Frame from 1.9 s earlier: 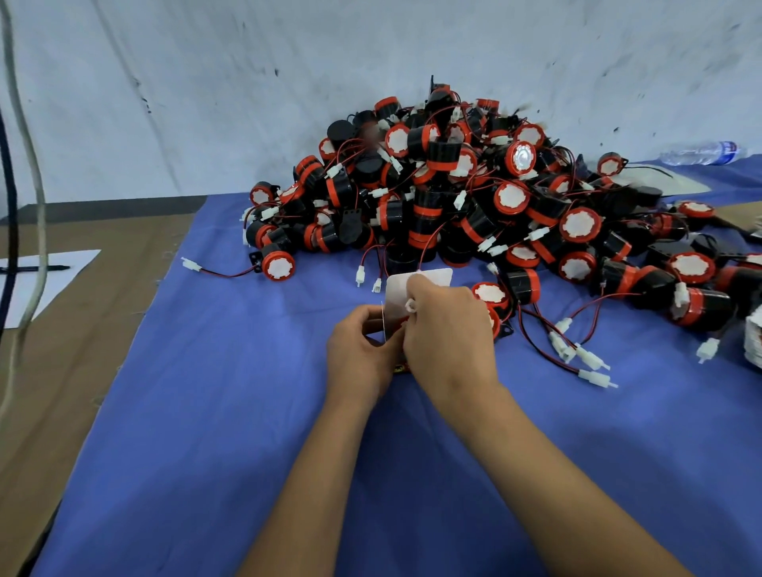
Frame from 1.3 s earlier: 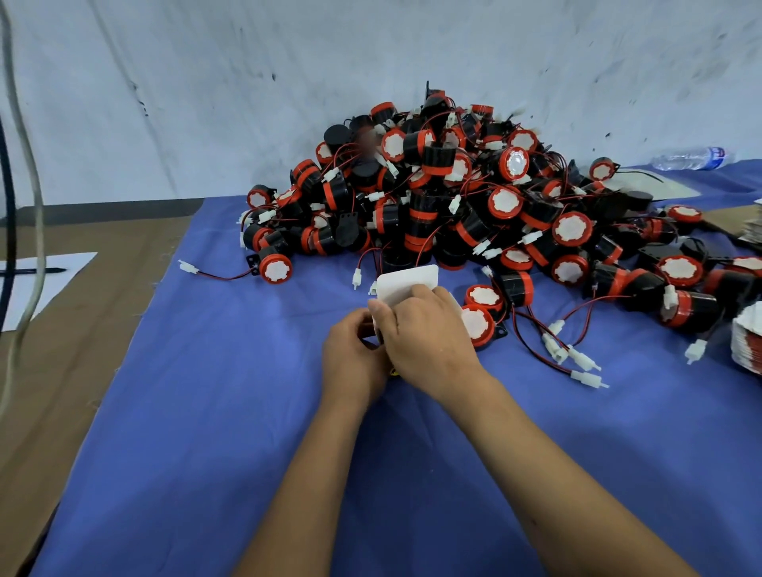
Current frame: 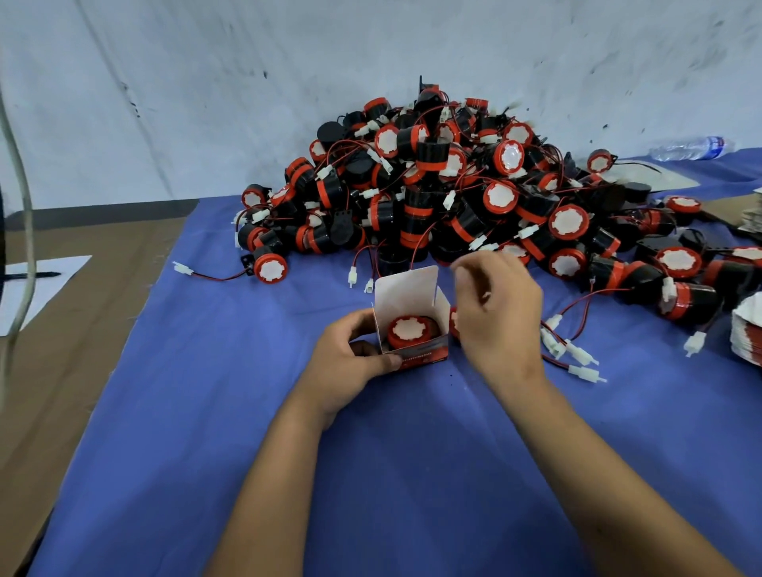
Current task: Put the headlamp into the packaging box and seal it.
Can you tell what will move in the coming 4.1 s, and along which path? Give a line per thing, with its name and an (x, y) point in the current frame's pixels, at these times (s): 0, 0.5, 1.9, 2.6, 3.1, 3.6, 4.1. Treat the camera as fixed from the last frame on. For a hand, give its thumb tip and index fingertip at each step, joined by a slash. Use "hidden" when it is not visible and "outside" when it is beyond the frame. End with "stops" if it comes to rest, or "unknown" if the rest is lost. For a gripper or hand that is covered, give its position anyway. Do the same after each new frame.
red and white packaging box: (412, 324) (392, 343) (398, 346) (393, 349) (394, 339) (390, 333) (390, 327)
left hand: (400, 360)/(397, 318) (376, 334)/(381, 316) (392, 375)/(386, 310) (376, 335)/(383, 322) (384, 346)/(388, 337) (391, 349)/(389, 337) (382, 346)/(387, 327)
right hand: (462, 271)/(450, 276) (398, 343)/(399, 312) (406, 348)/(390, 316) (408, 335)/(401, 325) (415, 339)/(416, 330) (411, 342)/(416, 338) (414, 344)/(407, 336)

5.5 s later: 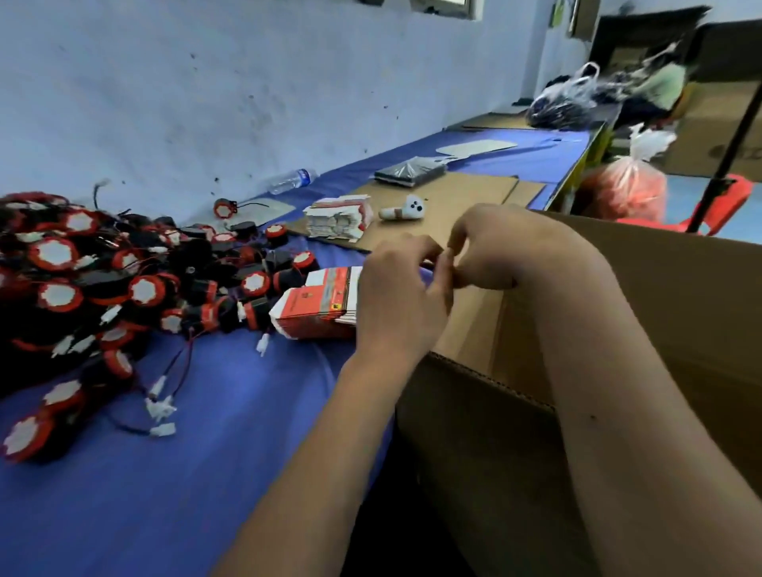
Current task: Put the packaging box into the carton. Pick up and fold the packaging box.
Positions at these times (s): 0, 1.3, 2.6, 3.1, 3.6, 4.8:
red and white packaging box: (324, 293) (331, 311) outside outside outside outside
left hand: (443, 251)/(440, 269) (262, 313)/(280, 312) outside outside outside outside
right hand: (451, 269)/(452, 258) (372, 272)/(382, 274) outside outside outside outside

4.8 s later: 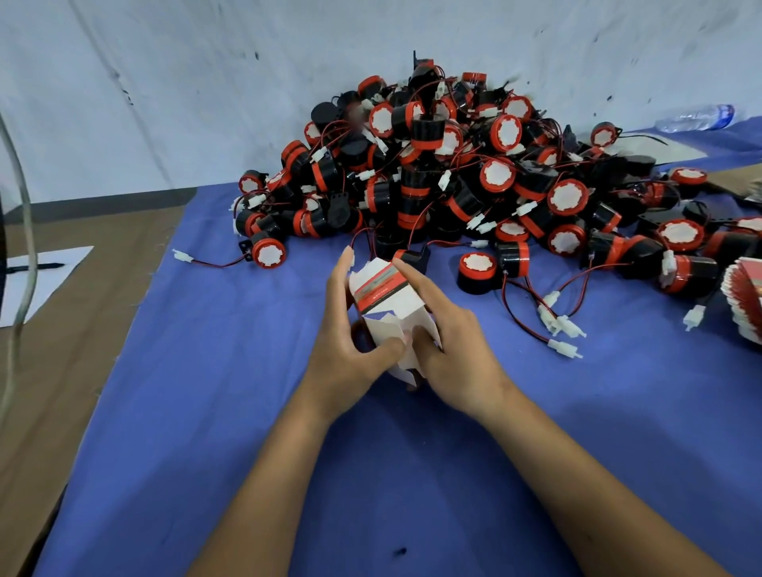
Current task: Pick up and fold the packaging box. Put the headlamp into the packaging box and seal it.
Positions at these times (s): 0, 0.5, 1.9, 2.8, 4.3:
red and white packaging box: (392, 309) (354, 314) (393, 315) (382, 323) (348, 314)
black and red headlamp: (412, 261) (412, 261) (412, 261) (412, 261) (410, 285)
left hand: (408, 337)/(354, 250) (357, 290)/(341, 255) (352, 285)/(397, 262) (341, 284)/(371, 263) (318, 309)/(325, 318)
right hand: (422, 330)/(398, 260) (397, 341)/(378, 291) (388, 321)/(398, 295) (382, 348)/(381, 315) (435, 305)/(412, 261)

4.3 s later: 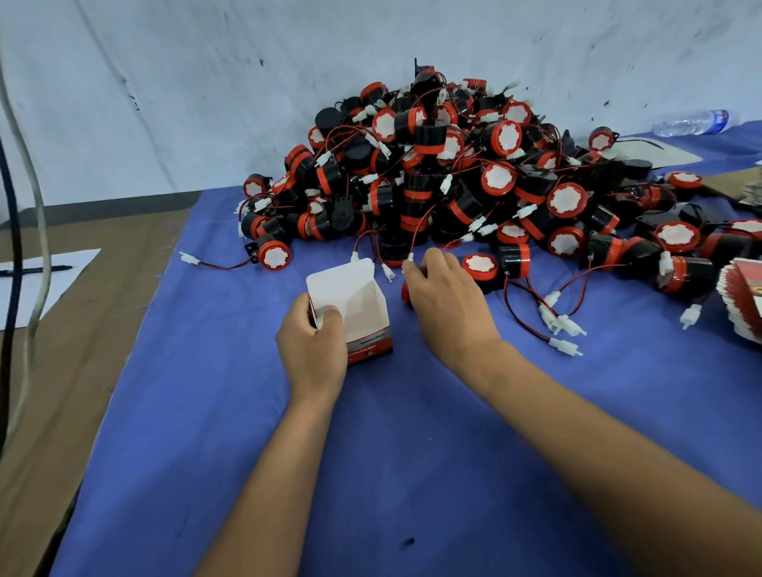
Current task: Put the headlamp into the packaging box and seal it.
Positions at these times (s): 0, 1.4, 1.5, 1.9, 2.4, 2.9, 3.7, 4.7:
red and white packaging box: (354, 314) (371, 314) (371, 309) (381, 313) (375, 310) (372, 300) (383, 301) (398, 316)
black and red headlamp: (413, 287) (367, 318) (376, 321) (380, 321) (382, 318) hidden hidden (396, 321)
left hand: (324, 309)/(332, 318) (349, 295)/(366, 298) (364, 310)/(368, 301) (379, 312)/(371, 302) (377, 317)/(382, 308) (380, 312)/(380, 303) (402, 339)/(391, 302) (385, 347)/(383, 301)
right hand: (439, 305)/(416, 262) (378, 326)/(378, 304) (381, 325)/(381, 315) (425, 294)/(422, 295) (409, 304)/(404, 297) (398, 301)/(383, 306) (373, 309)/(382, 315) (408, 300)/(406, 296)

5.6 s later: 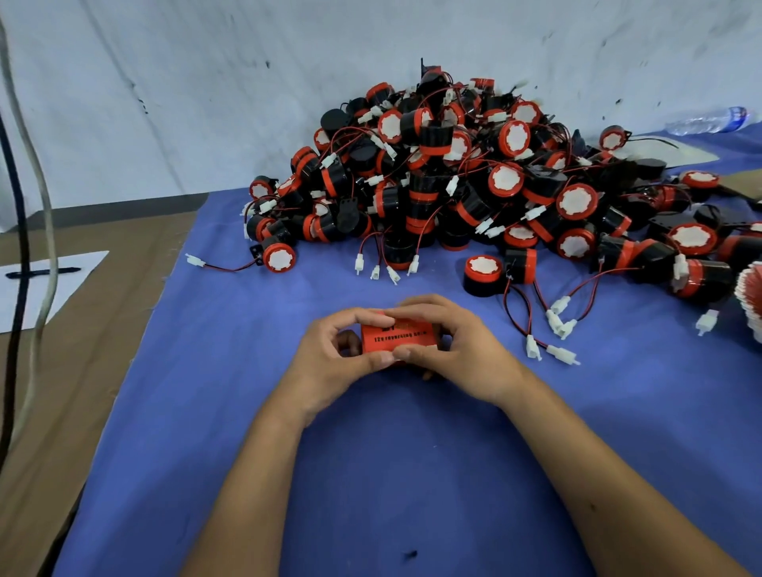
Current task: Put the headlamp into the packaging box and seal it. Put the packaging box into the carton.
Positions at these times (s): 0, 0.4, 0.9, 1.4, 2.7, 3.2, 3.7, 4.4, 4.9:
left hand: (396, 356)/(392, 324) (389, 365)/(384, 317) (383, 365)/(380, 307) (386, 366)/(384, 307) (383, 337)/(394, 309) (381, 338)/(393, 318) (383, 341)/(389, 327) (384, 345)/(371, 343) (393, 344)/(377, 339)
right hand: (396, 348)/(388, 314) (395, 356)/(387, 315) (396, 331)/(388, 308) (395, 336)/(391, 310) (414, 332)/(394, 319) (415, 329)/(414, 325) (420, 348)/(418, 329) (406, 342)/(394, 329) (401, 337)/(387, 325)

